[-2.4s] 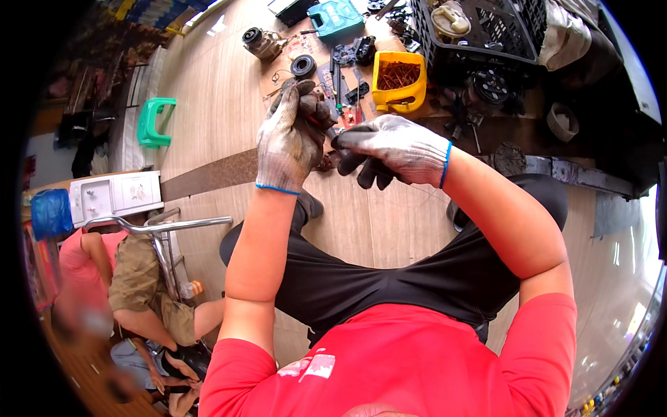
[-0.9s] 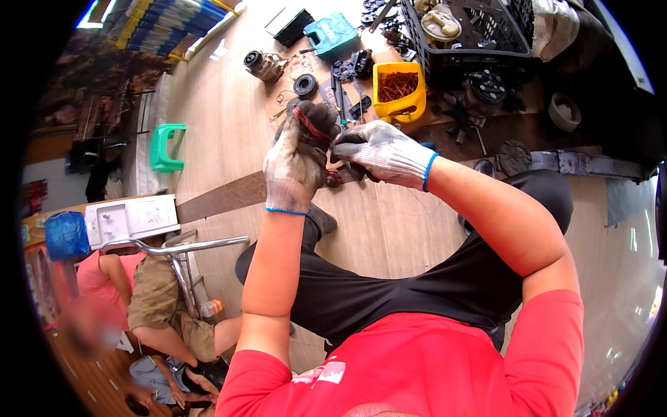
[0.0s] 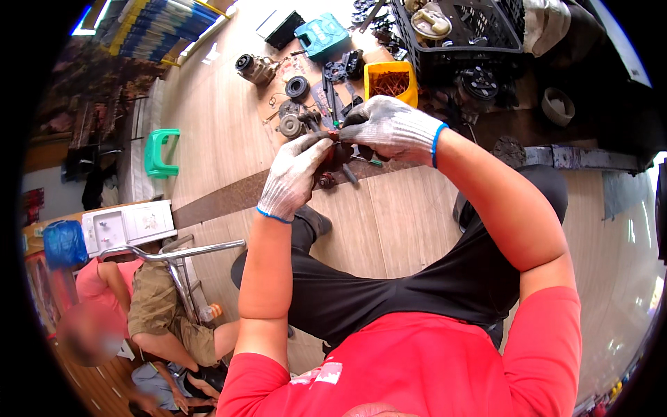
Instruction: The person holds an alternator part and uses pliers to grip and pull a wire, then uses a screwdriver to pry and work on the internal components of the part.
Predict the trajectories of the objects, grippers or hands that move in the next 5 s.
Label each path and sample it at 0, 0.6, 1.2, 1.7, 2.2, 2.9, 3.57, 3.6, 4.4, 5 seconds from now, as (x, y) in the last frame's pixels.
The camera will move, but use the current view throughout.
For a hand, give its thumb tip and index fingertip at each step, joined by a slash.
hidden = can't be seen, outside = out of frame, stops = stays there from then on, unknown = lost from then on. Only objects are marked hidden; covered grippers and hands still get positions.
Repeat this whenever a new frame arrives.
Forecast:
copper wire coil: (332, 137) (297, 128) (345, 150) (325, 124) (312, 142) (349, 142) (307, 124) (305, 124) (347, 142) (304, 131)
left hand: (327, 139)/(337, 136) (269, 121)/(288, 105) (339, 152)/(350, 155) (318, 131)/(324, 124) (277, 115)/(299, 107) (339, 138)/(351, 150) (278, 115)/(301, 104) (278, 115)/(300, 104) (337, 140)/(343, 150) (285, 119)/(298, 107)
right hand: (356, 137)/(342, 141) (344, 166)/(332, 165) (355, 145)/(353, 146) (346, 142)/(340, 141) (337, 162)/(341, 168) (367, 134)/(364, 125) (348, 166)/(336, 162) (350, 166)/(339, 162) (370, 136)/(363, 134) (328, 147)/(331, 143)

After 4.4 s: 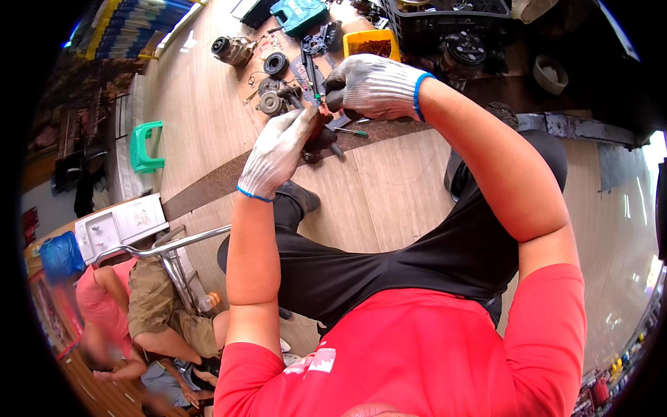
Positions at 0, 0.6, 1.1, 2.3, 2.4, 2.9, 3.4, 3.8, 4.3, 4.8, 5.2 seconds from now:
copper wire coil: (323, 112) (277, 104) (273, 95) (311, 88) (311, 86) (313, 91) (317, 91) (308, 91) (332, 111) (361, 128) (360, 148)
left hand: (312, 110)/(320, 121) (255, 94)/(268, 80) (248, 100)/(266, 92) (302, 98)/(298, 76) (307, 97)/(299, 74) (306, 99)/(317, 98) (317, 106)/(318, 96) (312, 100)/(323, 107) (335, 129)/(345, 134) (366, 151)/(372, 156) (362, 150)/(371, 155)
right hand: (348, 104)/(341, 103) (303, 119)/(306, 114) (313, 114)/(301, 98) (320, 90)/(324, 86) (320, 89)/(326, 87) (320, 91)/(332, 94) (323, 92)/(325, 98) (322, 83)/(318, 80) (324, 114)/(316, 110) (359, 143)/(342, 128) (353, 142)/(346, 139)

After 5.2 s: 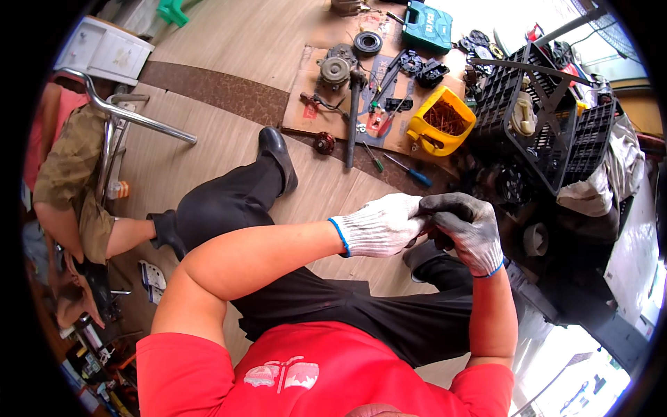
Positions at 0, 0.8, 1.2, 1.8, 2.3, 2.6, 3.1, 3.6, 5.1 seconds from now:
copper wire coil: (429, 221) (433, 213) (449, 194) (451, 208) (457, 204) (452, 210) (444, 194) (446, 193) (445, 203)
left hand: (430, 224)/(426, 228) (433, 227)/(429, 212) (436, 213)/(427, 213) (448, 223)/(439, 233) (448, 220)/(440, 234) (448, 220)/(442, 234) (435, 210)/(428, 199) (436, 205)/(428, 207) (440, 216)/(428, 232)
right hand: (434, 216)/(426, 206) (443, 202)/(438, 195) (455, 195)/(442, 173) (460, 200)/(446, 191) (465, 198)/(446, 183) (461, 188)/(446, 192) (458, 175)/(446, 181) (465, 171)/(449, 172) (461, 174)/(448, 186)

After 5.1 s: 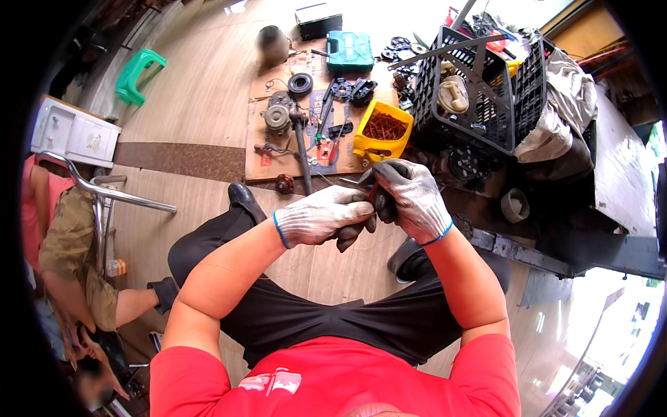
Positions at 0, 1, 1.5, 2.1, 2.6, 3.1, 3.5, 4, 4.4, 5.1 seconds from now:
copper wire coil: (373, 194) (379, 187) (404, 174) (392, 189) (379, 186) (374, 175) (376, 181) (370, 186) (374, 178) (368, 168)
left hand: (373, 206)/(370, 224) (376, 204)/(373, 206) (394, 198)/(392, 223) (388, 203)/(375, 228) (375, 198)/(370, 200) (362, 192)/(347, 191) (369, 195)/(360, 193) (368, 183)/(371, 196) (368, 193)/(357, 193) (365, 181)/(360, 157)
right hand: (376, 164)/(370, 179) (389, 156)/(380, 168) (432, 155)/(385, 160) (398, 156)/(390, 167) (379, 165)/(376, 173) (387, 152)/(380, 173) (383, 154)/(378, 170) (371, 163)/(372, 171) (379, 153)/(381, 159) (376, 143)/(372, 163)

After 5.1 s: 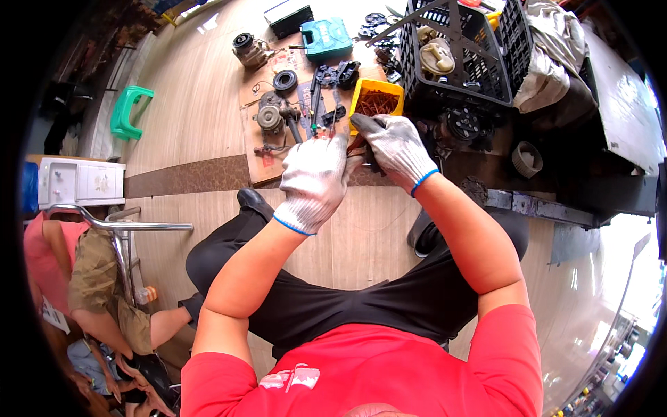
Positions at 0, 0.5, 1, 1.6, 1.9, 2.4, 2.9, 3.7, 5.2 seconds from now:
copper wire coil: (355, 145) (357, 143) (358, 147) (357, 144) (349, 131) (332, 136) (340, 165) (323, 151) (339, 164)
left hand: (355, 158)/(344, 135) (349, 158)/(334, 159) (355, 162)/(344, 166) (354, 158)/(351, 170) (339, 150)/(349, 169) (340, 143)/(336, 153) (325, 129)/(340, 132) (303, 122)/(314, 125) (328, 171)/(327, 167)
right hand: (358, 118)/(360, 139) (366, 123)/(360, 136) (361, 119)/(367, 134) (365, 111)/(358, 134) (354, 138)/(341, 134) (356, 135)/(356, 146) (336, 158)/(342, 179) (329, 173)/(335, 168) (360, 174)/(359, 160)

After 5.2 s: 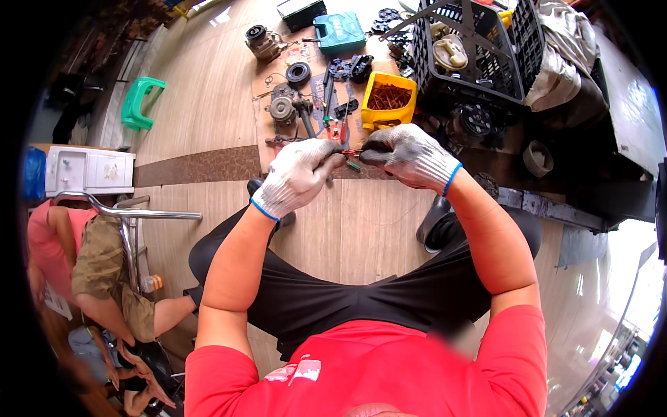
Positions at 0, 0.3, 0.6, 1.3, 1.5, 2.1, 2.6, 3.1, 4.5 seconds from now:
copper wire coil: (350, 152) (350, 152) (354, 161) (354, 156) (361, 171) (300, 114) (328, 138) (336, 137) (355, 136)
left hand: (339, 159)/(338, 155) (342, 153)/(338, 154) (345, 165)/(345, 159) (346, 160)/(338, 161) (349, 176)/(351, 169) (301, 115)/(311, 123) (333, 144)/(336, 158) (330, 142)/(328, 138) (350, 141)/(359, 149)
right hand: (371, 163)/(370, 149) (364, 162)/(369, 154) (372, 161)/(372, 149) (364, 162)/(371, 154) (373, 159)/(369, 156) (326, 234)/(317, 214) (344, 161)/(332, 129) (346, 144)/(344, 135) (358, 121)/(354, 126)

